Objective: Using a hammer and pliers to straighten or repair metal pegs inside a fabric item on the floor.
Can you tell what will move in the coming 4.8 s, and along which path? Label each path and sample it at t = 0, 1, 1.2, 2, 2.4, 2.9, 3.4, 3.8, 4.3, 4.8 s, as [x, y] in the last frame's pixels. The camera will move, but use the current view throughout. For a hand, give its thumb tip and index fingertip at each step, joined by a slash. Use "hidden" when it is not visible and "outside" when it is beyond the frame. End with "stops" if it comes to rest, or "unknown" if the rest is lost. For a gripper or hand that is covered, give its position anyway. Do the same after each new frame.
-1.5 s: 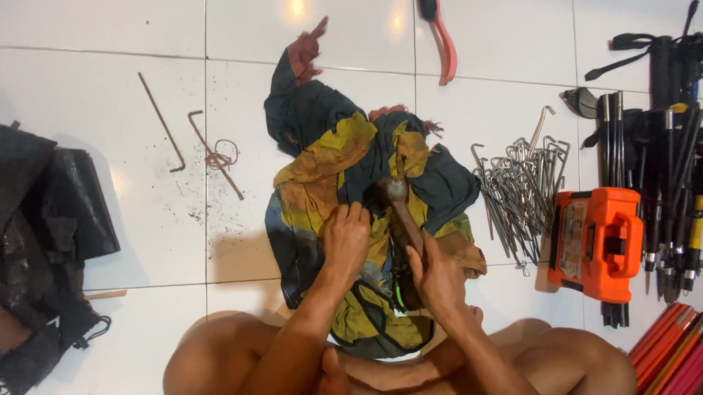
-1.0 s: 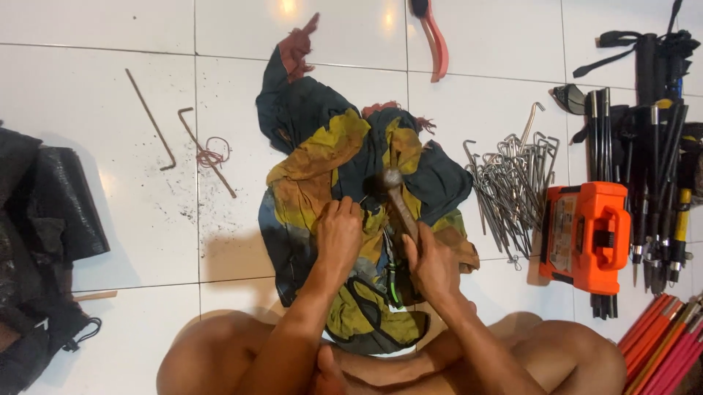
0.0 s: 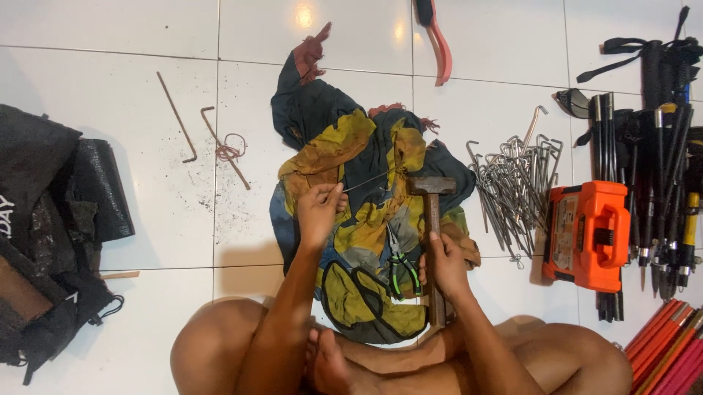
wooden-handled hammer: [433, 226] [410, 218] [400, 216] [432, 237] [423, 230] [423, 230] [423, 230] [423, 230] [429, 218] [400, 215]
thin metal tent peg: [365, 182] [361, 188] [361, 192] [361, 191] [384, 225] [382, 238] [398, 243] [397, 225] [368, 173] [358, 186]
left hand: [338, 187]/[336, 188] [353, 194]/[350, 204] [351, 196]/[350, 206] [325, 182]/[332, 183] [365, 214]/[368, 213] [347, 216]/[349, 216] [374, 236]/[377, 236] [372, 217]/[371, 216] [350, 190]/[348, 188] [350, 194]/[347, 197]
right hand: [432, 233]/[424, 242] [404, 245]/[420, 222] [398, 243]/[412, 217] [432, 255]/[443, 249] [409, 233]/[415, 218] [433, 248]/[425, 246] [435, 246]/[423, 245] [435, 233]/[428, 230] [424, 242]/[440, 238] [400, 237]/[410, 222]

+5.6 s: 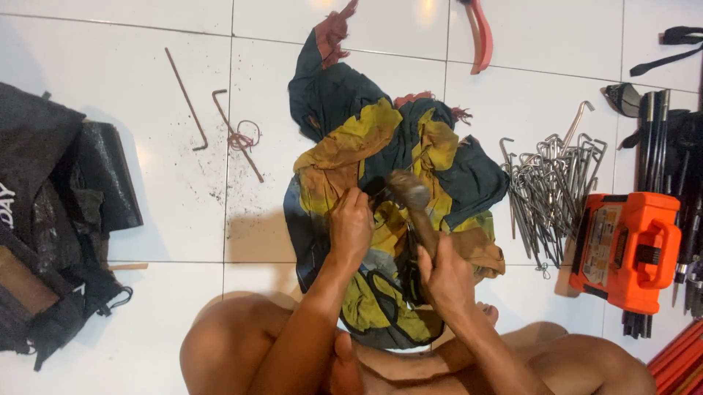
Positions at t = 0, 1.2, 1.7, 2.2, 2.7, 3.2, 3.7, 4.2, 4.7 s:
wooden-handled hammer: [423, 225] [447, 193] [455, 240] [480, 229] [457, 228] [505, 237] [463, 228] [444, 217] [449, 209]
thin metal tent peg: [378, 194] [386, 189] [381, 201] [434, 263] [433, 264] [425, 211] [399, 193] [393, 198] [393, 193]
left hand: [372, 200]/[369, 198] [372, 202]/[369, 207] [348, 203]/[351, 205] [401, 246]/[402, 258] [405, 249]/[410, 258] [393, 222]/[393, 220] [367, 216]/[368, 221] [364, 218]/[368, 222] [360, 217]/[367, 222]
right hand: [418, 250]/[434, 240] [443, 215]/[453, 222] [467, 264]/[469, 264] [483, 281]/[477, 267] [449, 276]/[464, 260] [490, 284]/[484, 281] [471, 263]/[477, 250] [451, 255]/[462, 248] [458, 248]/[465, 245]

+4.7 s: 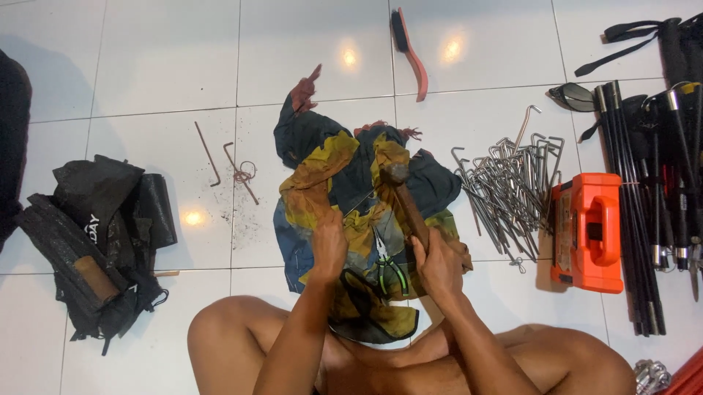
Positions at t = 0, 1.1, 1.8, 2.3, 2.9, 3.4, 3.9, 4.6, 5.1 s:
wooden-handled hammer: [410, 208] [404, 216] [395, 218] [408, 212] [426, 236] stops
left hand: [337, 222]/[342, 225] [340, 212]/[340, 215] [342, 217]/[342, 217] [304, 228]/[306, 231] [387, 307]/[380, 291] [384, 348]/[374, 347] [374, 361]/[363, 353] [419, 334]/[399, 312] [409, 316]/[399, 310]
right hand: [414, 238]/[427, 237] [409, 246]/[422, 240] [400, 250]/[413, 237] [412, 249]/[429, 234] [511, 249]/[518, 238] [477, 343]/[496, 349] [502, 389]/[537, 383] [484, 351]/[514, 333] [479, 346]/[503, 327]

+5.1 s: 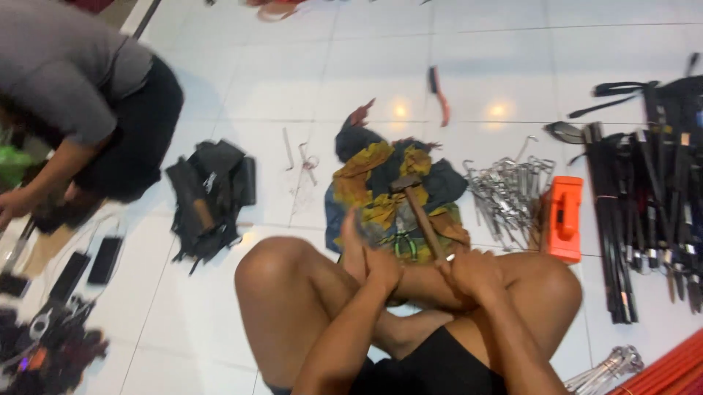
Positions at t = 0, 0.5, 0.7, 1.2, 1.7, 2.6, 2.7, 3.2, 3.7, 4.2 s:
thin metal tent peg: hidden hidden hidden hidden hidden hidden hidden [381, 207] [337, 154] [338, 165]
left hand: [395, 266]/[388, 264] [406, 271]/[399, 273] [386, 249]/[383, 252] [370, 220]/[368, 222] [370, 215]/[369, 216] [369, 216]/[370, 216] [369, 215]/[369, 215] [357, 191]/[361, 195] [323, 159]/[329, 164] [322, 163]/[327, 167]
right hand: [439, 260]/[461, 258] [443, 227]/[454, 225] [423, 218]/[439, 210] [487, 210]/[496, 213] [473, 206]/[468, 207] [467, 205]/[463, 207] [462, 207]/[461, 210] [406, 227]/[405, 227] [374, 224]/[379, 222] [381, 240]/[384, 238]

